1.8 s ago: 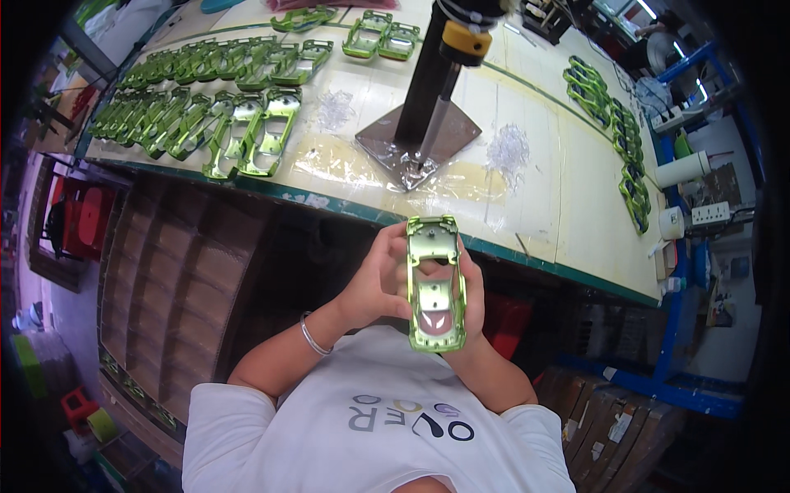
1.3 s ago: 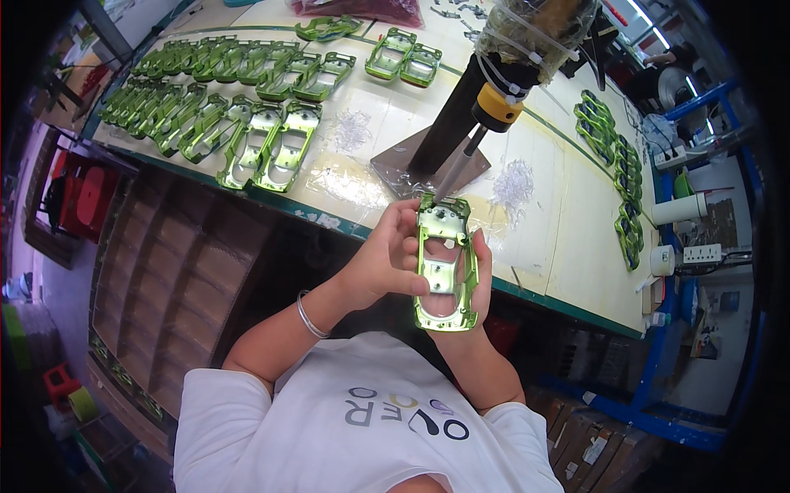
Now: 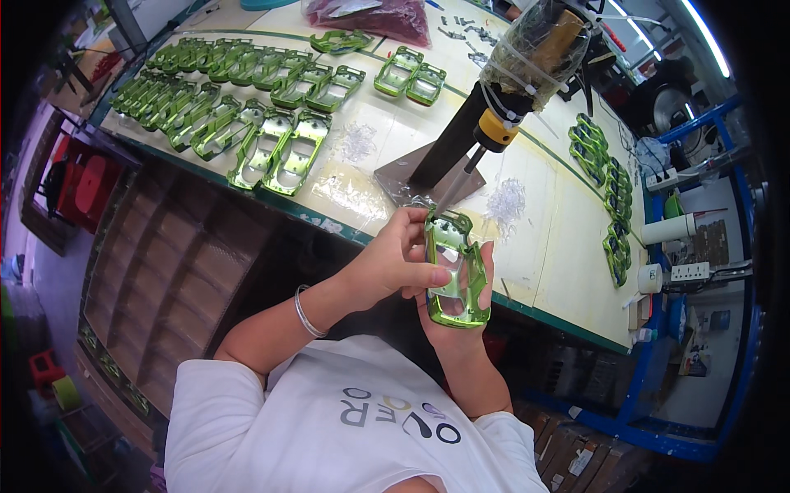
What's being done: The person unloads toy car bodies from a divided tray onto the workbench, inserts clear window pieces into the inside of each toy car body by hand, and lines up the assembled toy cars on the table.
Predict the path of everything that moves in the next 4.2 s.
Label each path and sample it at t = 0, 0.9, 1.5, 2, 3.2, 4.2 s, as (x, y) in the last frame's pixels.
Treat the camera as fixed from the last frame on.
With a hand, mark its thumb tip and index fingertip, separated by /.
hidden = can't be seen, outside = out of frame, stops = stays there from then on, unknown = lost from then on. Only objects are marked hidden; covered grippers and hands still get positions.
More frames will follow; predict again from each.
green toy car body: (454, 269) (459, 260) (465, 259) (464, 260) (611, 276) (620, 226)
left hand: (447, 275)/(428, 215) (429, 317)/(409, 213) (430, 331)/(413, 213) unknown
right hand: (494, 245)/(438, 232) (471, 222)/(432, 218) (476, 220)/(433, 218) (474, 223)/(432, 225) (600, 287)/(607, 272) (594, 263)/(602, 251)

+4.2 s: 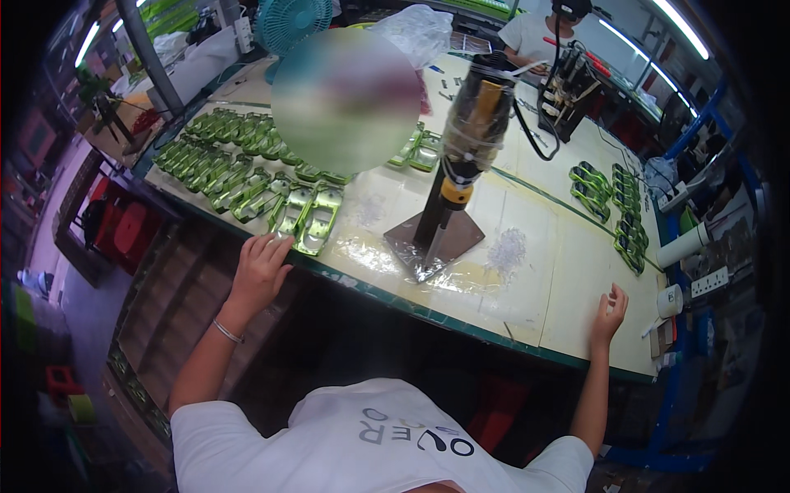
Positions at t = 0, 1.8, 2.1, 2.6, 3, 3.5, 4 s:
green toy car body: (320, 219) (457, 349) (465, 350) (459, 355) (476, 374) (466, 375) (460, 366)
left hand: (288, 267)/(291, 237) (319, 193)/(321, 183) (333, 207)/(327, 213) (319, 253)/(319, 233) (421, 388)/(435, 366) (442, 390)/(465, 376) (444, 384)/(463, 362)
right hand: (606, 297)/(612, 284) (493, 368)/(479, 340) (496, 370)/(484, 347) (464, 380)/(492, 338) (455, 401)/(495, 354) (453, 394)/(491, 354) (451, 388)/(482, 351)

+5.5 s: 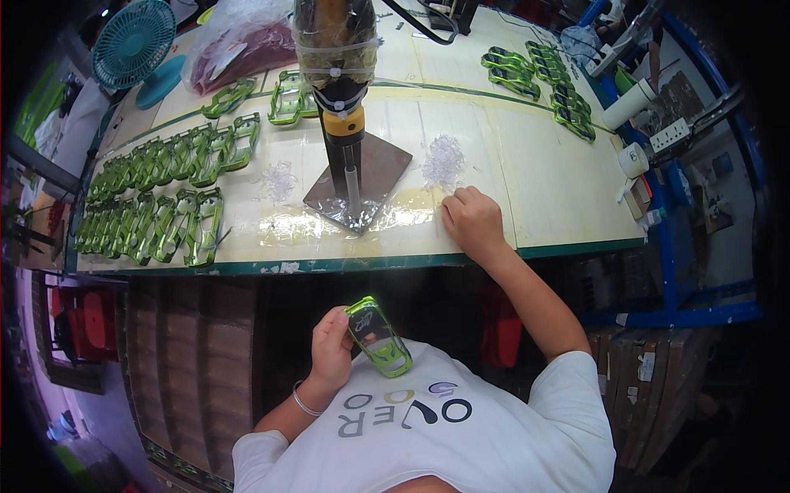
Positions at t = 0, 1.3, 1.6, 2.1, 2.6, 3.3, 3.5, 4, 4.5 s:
green toy car body: (378, 336) (453, 335) (452, 339) (391, 331) (357, 320) (367, 268) (363, 264) (364, 269) (369, 274)
left hand: (343, 312)/(360, 312) (416, 326)/(421, 316) (420, 330)/(422, 321) (367, 321)/(380, 313) (370, 328)/(357, 286) (389, 303)/(358, 222) (387, 293)/(354, 215) (394, 292)/(360, 215) (400, 292)/(367, 216)
right hand: (446, 206)/(451, 206) (452, 312)/(453, 306) (452, 325)/(449, 300) (404, 323)/(404, 284) (379, 341)/(367, 319) (407, 229)/(366, 225) (414, 222)/(364, 221) (423, 222)/(360, 233) (437, 225)/(388, 215)

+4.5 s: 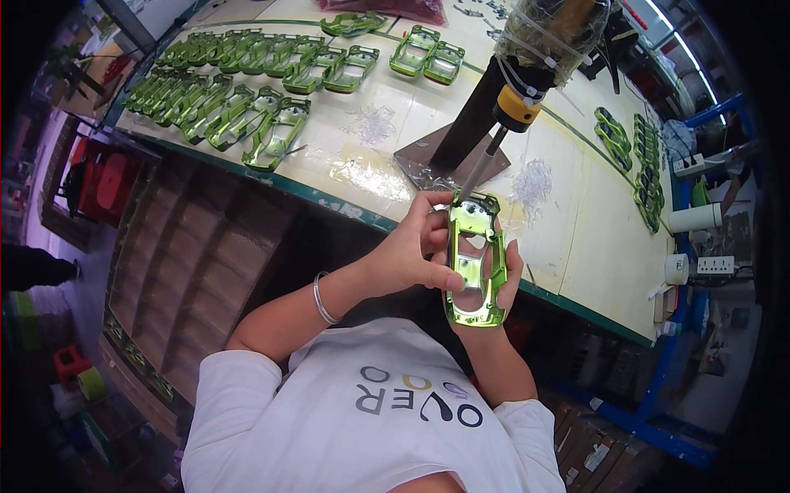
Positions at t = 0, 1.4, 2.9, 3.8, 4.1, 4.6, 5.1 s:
green toy car body: (475, 259) (486, 244) (601, 191) (608, 208) stops
green toy car body: (276, 134) (276, 134) (269, 130) (430, 304) (435, 307) (462, 311) (482, 302)
left hand: (462, 286)/(453, 198) (443, 330)/(429, 204) (302, 155)/(286, 135) (344, 149)/(348, 144) (341, 133)/(342, 134) (344, 159)/(344, 156) (414, 288)/(426, 281)
right hand: (516, 239)/(476, 207) (503, 216)/(463, 205) (601, 207)/(610, 189) (445, 294)/(420, 268) (439, 301)/(426, 274) (455, 307)/(442, 277) (453, 331)/(478, 277)

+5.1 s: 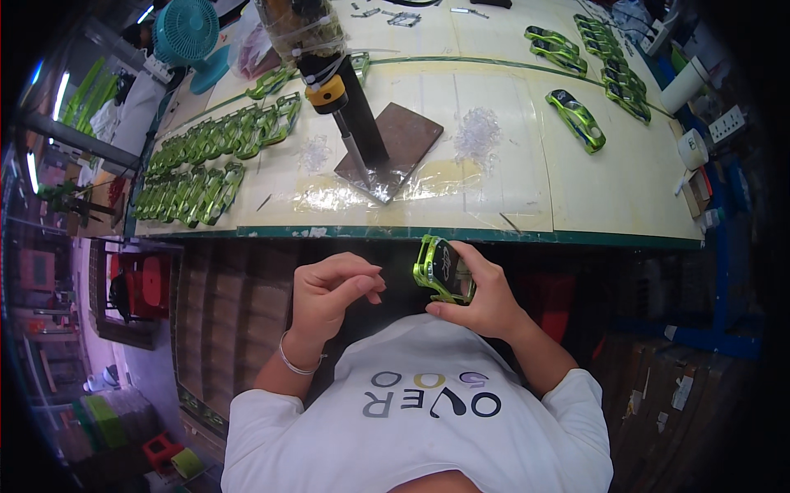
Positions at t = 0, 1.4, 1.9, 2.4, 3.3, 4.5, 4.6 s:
green toy car body: (444, 270) (416, 277) (395, 280) (376, 277) (403, 276) (380, 292) (378, 293)
left hand: (369, 277)/(375, 268) (399, 300)/(403, 277) (383, 297)/(406, 285) (365, 289)/(389, 284) (390, 284)/(403, 284) (360, 268)/(376, 275) (360, 268)/(375, 275)
right hand: (434, 307)/(442, 247) (427, 299)/(430, 250) (418, 301)/(416, 254) (405, 302)/(401, 256) (423, 298)/(424, 255) (502, 172)/(503, 168) (504, 171)/(504, 167)

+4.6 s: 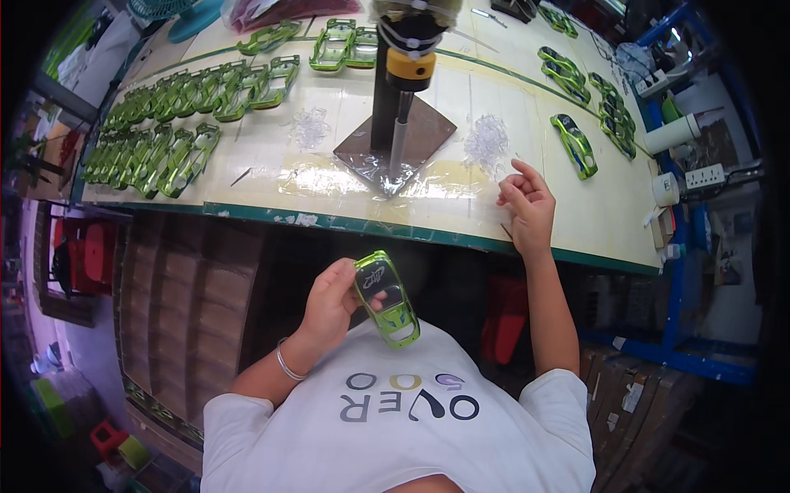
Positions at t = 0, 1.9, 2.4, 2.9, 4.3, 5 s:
green toy car body: (386, 298) (423, 297) (391, 278) (407, 280) (421, 239) (434, 222)
left hand: (351, 264)/(368, 273) (407, 290)/(412, 292) (378, 291)/(381, 275) (375, 289)/(390, 227) (409, 257)/(398, 181) (409, 296)/(371, 189)
right hand: (508, 182)/(509, 178) (401, 334)/(438, 269) (386, 306)/(378, 274) (429, 266)/(407, 222) (462, 210)/(411, 201) (451, 185)/(405, 207)

